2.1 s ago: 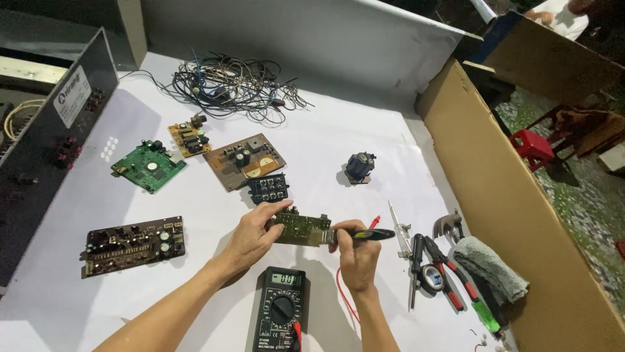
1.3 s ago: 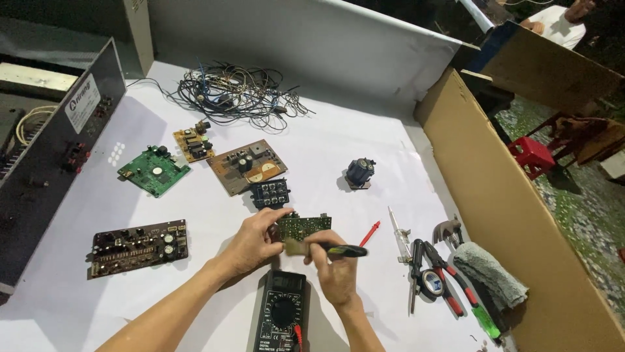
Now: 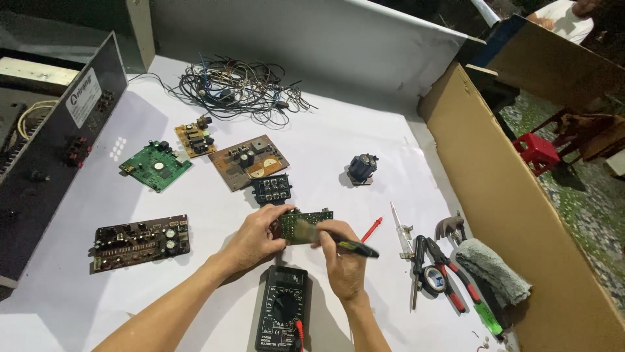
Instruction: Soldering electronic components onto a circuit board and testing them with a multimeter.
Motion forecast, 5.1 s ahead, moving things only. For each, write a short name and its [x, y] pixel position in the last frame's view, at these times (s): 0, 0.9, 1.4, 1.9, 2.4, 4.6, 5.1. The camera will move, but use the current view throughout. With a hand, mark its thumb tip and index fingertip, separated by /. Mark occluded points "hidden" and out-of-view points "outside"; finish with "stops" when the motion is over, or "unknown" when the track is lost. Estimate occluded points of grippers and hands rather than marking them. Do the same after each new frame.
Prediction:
paintbrush with black and yellow handle: [337, 242] [343, 242] [350, 238] [357, 239] [363, 237] [348, 235] [350, 232]
right hand: [324, 233]/[316, 230] [328, 235]/[325, 241] [338, 230]/[332, 230] [344, 227]/[337, 231] [353, 227]/[344, 232] [336, 229]/[330, 233] [336, 227]/[331, 233]

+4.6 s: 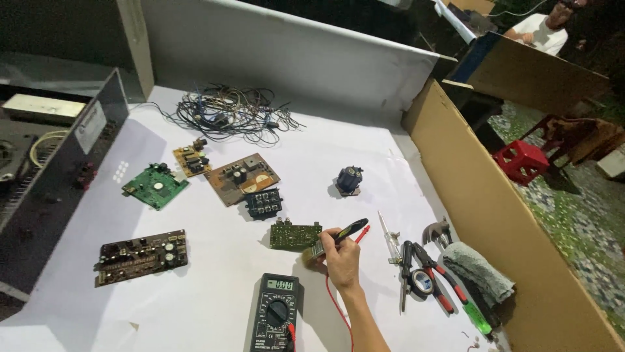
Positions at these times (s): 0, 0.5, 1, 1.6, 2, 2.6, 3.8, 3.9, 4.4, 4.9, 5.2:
paintbrush with black and yellow handle: [335, 240] [336, 237] [353, 236] [328, 246] [322, 252] [322, 251] [310, 256] [310, 253] [339, 246] [307, 249] [331, 246]
right hand: [323, 235]/[318, 239] [323, 232]/[319, 238] [339, 227]/[331, 230] [314, 237]/[309, 234] [308, 243]/[300, 238] [311, 242]/[304, 245] [295, 250]/[288, 247] [298, 245]/[292, 237] [328, 235]/[322, 232] [294, 243]/[288, 234] [320, 237]/[315, 233]

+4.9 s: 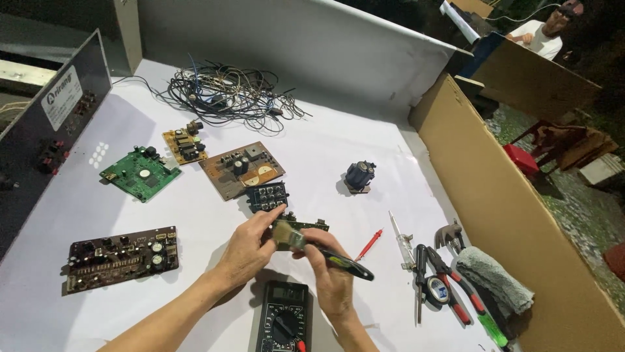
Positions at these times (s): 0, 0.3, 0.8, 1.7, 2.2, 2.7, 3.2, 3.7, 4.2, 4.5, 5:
paintbrush with black and yellow handle: [323, 254] [350, 251] [323, 258] [315, 265] [318, 262] [318, 262] [309, 264] [309, 258] [319, 254] [317, 263] [325, 258]
right hand: [308, 247]/[301, 236] [337, 240]/[331, 235] [307, 249]/[301, 241] [300, 259]/[292, 256] [300, 254]/[292, 252] [302, 255]/[295, 253] [293, 259]/[287, 254] [294, 252]/[286, 245] [306, 244]/[301, 235] [300, 255]/[295, 254] [312, 245]/[303, 241]

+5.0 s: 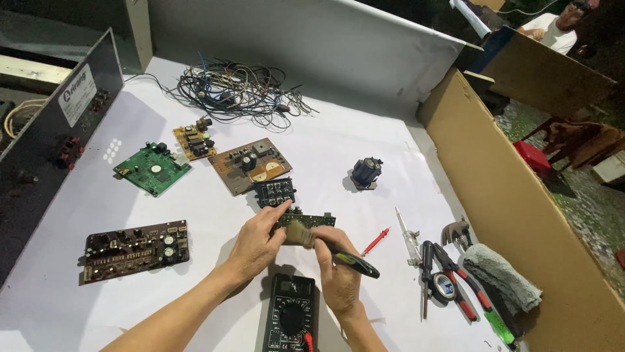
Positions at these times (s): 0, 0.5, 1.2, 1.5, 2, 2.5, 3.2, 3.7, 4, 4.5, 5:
paintbrush with black and yellow handle: [332, 252] [369, 244] [347, 248] [365, 244] [333, 253] [321, 250] [317, 252] [325, 251] [334, 248] [358, 247] [351, 242]
right hand: [319, 240]/[310, 235] [356, 232]/[350, 226] [333, 241]/[326, 236] [354, 236]/[347, 235] [316, 242]/[308, 240] [307, 241]/[303, 230] [302, 246]/[296, 238] [310, 244]/[303, 240] [321, 238]/[316, 231] [347, 238]/[339, 238] [338, 233]/[332, 225]

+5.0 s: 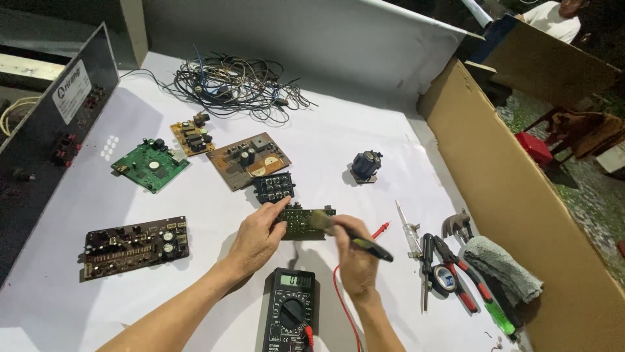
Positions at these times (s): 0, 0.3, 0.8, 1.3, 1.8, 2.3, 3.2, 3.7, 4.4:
paintbrush with black and yellow handle: [351, 237] [370, 234] [375, 230] [358, 233] [383, 233] [374, 228] [351, 241] [353, 244] [347, 239]
left hand: [281, 221]/[288, 197] [282, 222]/[289, 196] [289, 233]/[293, 207] [282, 236]/[293, 216] [289, 244]/[289, 232] [288, 246]/[290, 233] [290, 247]/[301, 221] stops
right hand: [337, 228]/[332, 221] [358, 226]/[354, 224] [366, 219]/[361, 211] [346, 220]/[340, 217] [375, 222]/[362, 219] [362, 220]/[353, 223] [340, 233]/[331, 239] [339, 236]/[330, 237] [332, 233]/[329, 234]

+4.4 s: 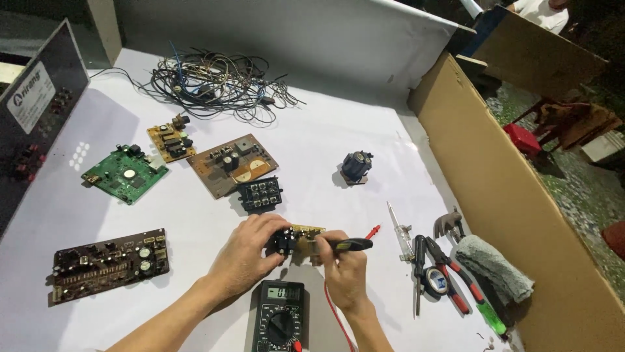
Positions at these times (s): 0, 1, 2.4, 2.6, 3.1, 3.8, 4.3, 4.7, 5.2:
paintbrush with black and yellow handle: [336, 246] [348, 246] [361, 238] [341, 238] [356, 236] [361, 236] [361, 234] [370, 232] [370, 232]
left hand: [280, 256]/[290, 229] [282, 254]/[289, 227] [270, 260]/[292, 236] [269, 260]/[293, 235] [273, 259]/[292, 234] [273, 257]/[292, 235] [274, 258]/[292, 232] [291, 264]/[291, 219] [293, 261]/[282, 229]
right hand: [320, 241]/[317, 241] [334, 238]/[329, 247] [346, 231]/[343, 226] [325, 233]/[323, 227] [343, 229]/[339, 226] [350, 229]/[345, 233] [347, 227]/[341, 233] [357, 224]/[354, 227] [360, 223]/[350, 219]

